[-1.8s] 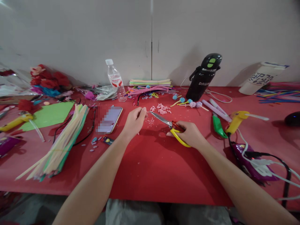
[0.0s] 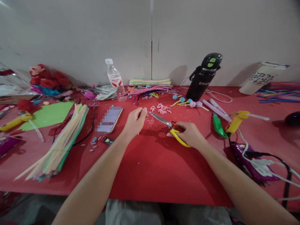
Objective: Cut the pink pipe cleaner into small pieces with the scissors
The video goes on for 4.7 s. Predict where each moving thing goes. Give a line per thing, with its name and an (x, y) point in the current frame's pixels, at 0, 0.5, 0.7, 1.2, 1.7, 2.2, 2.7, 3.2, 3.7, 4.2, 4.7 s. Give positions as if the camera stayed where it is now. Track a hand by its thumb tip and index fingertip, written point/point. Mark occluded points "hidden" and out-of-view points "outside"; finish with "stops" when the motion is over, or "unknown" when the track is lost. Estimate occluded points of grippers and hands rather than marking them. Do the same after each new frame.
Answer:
short pink pipe cleaner: (148, 112) (147, 113) (147, 113) (148, 112) (147, 112) (148, 112) (149, 113) (149, 113) (149, 113) (149, 113) (139, 124)
left hand: (147, 110)/(146, 118) (146, 109)/(145, 119) (145, 109)/(144, 119) (146, 108)/(146, 119) (146, 108)/(146, 116) (145, 112)/(146, 115) (145, 113)/(147, 116) (145, 112)/(147, 116) (145, 112)/(147, 116) (145, 113)/(147, 117) (140, 123)/(135, 128)

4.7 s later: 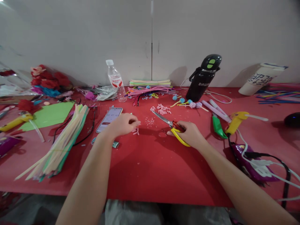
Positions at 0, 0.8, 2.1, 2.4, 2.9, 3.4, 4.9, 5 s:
yellow-handled scissors: (172, 125) (177, 121) (174, 122) (172, 124) (172, 126) (172, 127) (177, 121) (176, 121)
short pink pipe cleaner: (139, 124) (146, 116) (151, 109) (151, 108) (151, 110) (152, 109) (147, 109) (147, 108)
left hand: (140, 123)/(135, 128) (148, 116)/(145, 117) (151, 113)/(148, 111) (150, 111)/(148, 110) (152, 112)/(145, 110) (153, 113)/(149, 110) (147, 109)/(148, 113) (147, 108)/(147, 113)
right hand: (169, 132)/(180, 132) (177, 127)/(186, 129) (172, 131)/(184, 131) (169, 133)/(183, 134) (169, 135)/(184, 134) (171, 133)/(185, 135) (174, 128)/(185, 133) (173, 129)/(183, 131)

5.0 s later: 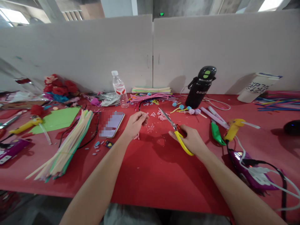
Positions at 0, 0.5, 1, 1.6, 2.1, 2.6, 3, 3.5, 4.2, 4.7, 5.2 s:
yellow-handled scissors: (175, 128) (171, 131) stops
short pink pipe cleaner: (147, 115) (147, 118) stops
left hand: (147, 115)/(148, 119) (148, 118)/(148, 122) stops
right hand: (172, 135)/(182, 137) (169, 139)/(178, 138) stops

